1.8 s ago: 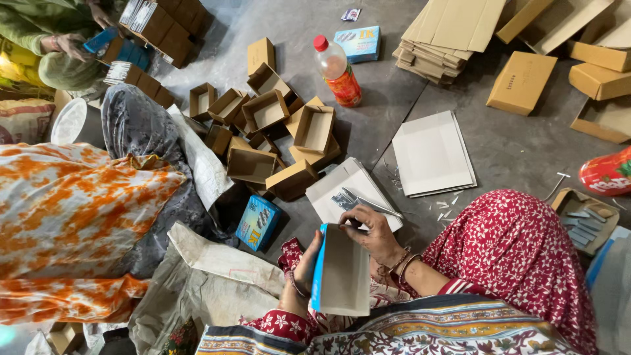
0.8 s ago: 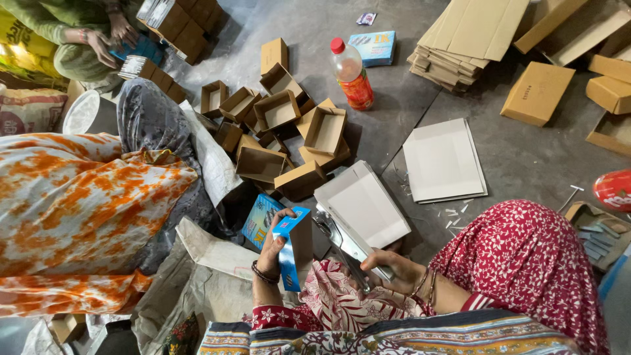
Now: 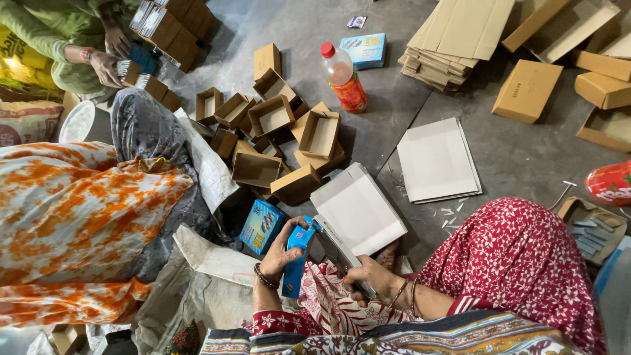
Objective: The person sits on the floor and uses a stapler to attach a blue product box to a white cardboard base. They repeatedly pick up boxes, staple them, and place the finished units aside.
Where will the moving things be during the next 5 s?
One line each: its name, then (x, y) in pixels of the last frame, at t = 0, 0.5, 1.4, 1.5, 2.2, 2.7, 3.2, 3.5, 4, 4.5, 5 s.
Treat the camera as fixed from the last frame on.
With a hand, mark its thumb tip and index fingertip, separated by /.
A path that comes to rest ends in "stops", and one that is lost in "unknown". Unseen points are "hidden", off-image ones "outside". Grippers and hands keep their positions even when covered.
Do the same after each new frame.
metal plier stapler: (341, 256) (332, 260) (368, 200) (369, 199) hidden hidden (359, 200) (359, 200) (359, 200) (364, 214) (347, 250)
blue and white cardboard box: (298, 256) (296, 256) (268, 229) stops
blue and white cardboard box: hidden hidden (343, 202) (344, 202) (338, 238) (346, 254) (350, 260) (354, 273) (352, 279) (313, 256) (300, 252)
left hand: (299, 253)/(305, 224) (300, 253)/(312, 221) (365, 227)/(350, 199) (359, 219)/(337, 194) (311, 242)/(301, 225) (297, 239)/(298, 229) (309, 238)/(313, 225) (332, 233)/(335, 225) (331, 234)/(352, 234) (271, 228)/(298, 212) (277, 235)/(296, 216)
right hand: (348, 278)/(348, 271) (345, 295)/(334, 280) (364, 224)/(383, 204) (366, 224)/(382, 205) (371, 203)/(356, 197) (364, 218)/(358, 198) (369, 223)/(360, 216) (346, 234)/(353, 212) (348, 230)/(350, 225) (373, 246)/(380, 205) (365, 264)/(344, 273)

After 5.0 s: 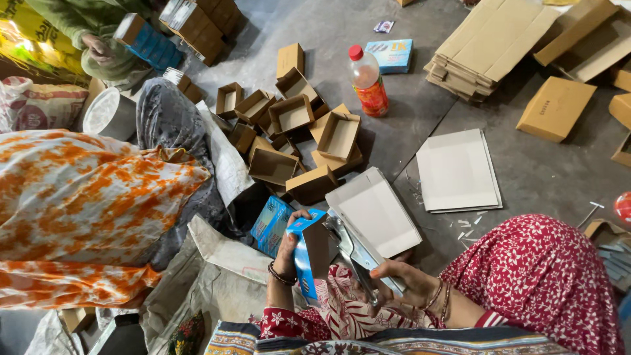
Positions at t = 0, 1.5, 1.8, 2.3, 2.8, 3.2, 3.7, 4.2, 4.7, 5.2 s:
metal plier stapler: (359, 256) (343, 268) (370, 218) (373, 215) (377, 211) (377, 211) (377, 211) (370, 217) (358, 254) (354, 254)
blue and white cardboard box: (310, 254) (311, 260) (302, 223) (283, 229) stops
blue and white cardboard box: hidden hidden hidden (360, 236) (355, 265) (363, 272) (364, 278) (322, 256) stops
left hand: (290, 236)/(308, 219) (312, 254)/(323, 229) (280, 239)/(260, 198) (325, 242)/(319, 211) (335, 243)/(337, 225) (344, 247)/(345, 230) (330, 234)/(354, 242) (278, 224)/(307, 213) (290, 242)/(307, 217) (309, 246)/(316, 226)
right hand: (377, 272)/(354, 279) (353, 300)/(345, 291) (375, 249)/(384, 213) (381, 220)/(379, 224) (370, 233)/(362, 227) (353, 242)/(359, 233) (360, 235)/(361, 228) (369, 242)/(380, 226) (369, 276)/(350, 264) (365, 280)/(357, 265)

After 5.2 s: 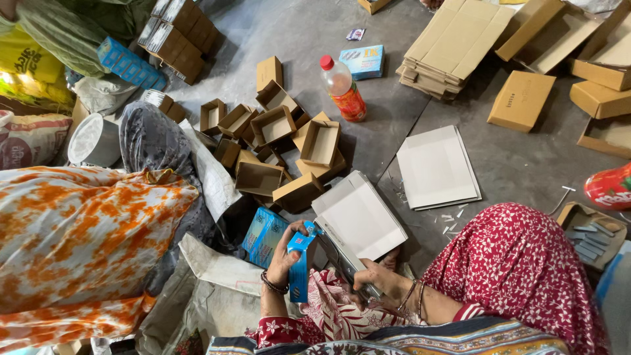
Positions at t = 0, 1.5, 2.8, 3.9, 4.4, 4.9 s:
metal plier stapler: (343, 258) (366, 212) hidden (358, 210) (362, 220) (349, 257)
blue and white cardboard box: (301, 261) (272, 240) stops
blue and white cardboard box: hidden (345, 208) (349, 260) (358, 288) (320, 267) (298, 258)
left hand: (296, 254)/(305, 233) (363, 240)/(338, 215) (314, 250)/(303, 229) (330, 246)/(351, 239) (285, 242)/(304, 224) (289, 251)/(294, 223)
right hand: (357, 283)/(349, 269) (365, 237)/(380, 222) (368, 224)/(363, 206) (349, 242)/(350, 237) (369, 247)/(375, 209) (361, 272)/(343, 278)

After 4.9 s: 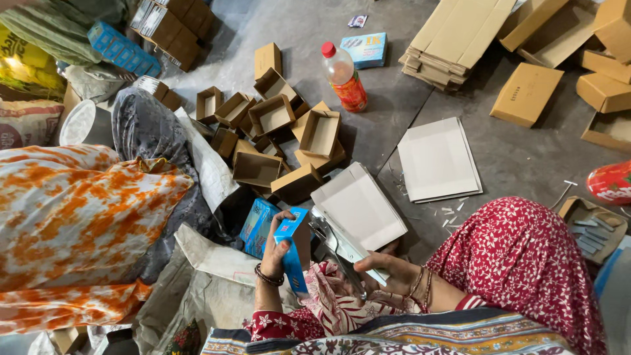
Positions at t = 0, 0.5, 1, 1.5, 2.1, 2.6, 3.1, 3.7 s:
metal plier stapler: (346, 250) (343, 253) (344, 254) (342, 252) (342, 258) (334, 267) (329, 264) (359, 207)
blue and white cardboard box: (295, 250) (301, 257) (300, 255) (302, 254) (300, 258) (295, 260) (295, 259) (307, 219)
left hand: (285, 244)/(291, 216) (306, 252)/(304, 224) (307, 259)/(303, 224) (312, 259)/(305, 225) (310, 262)/(307, 222) (296, 260)/(307, 222) (295, 257)/(305, 220) (292, 252)/(257, 199)
right hand: (359, 265)/(340, 271) (352, 273)/(341, 267) (354, 279)/(339, 271) (353, 280)/(340, 270) (350, 288)/(342, 262) (358, 297)/(333, 274) (341, 297)/(337, 287) (362, 224)/(367, 201)

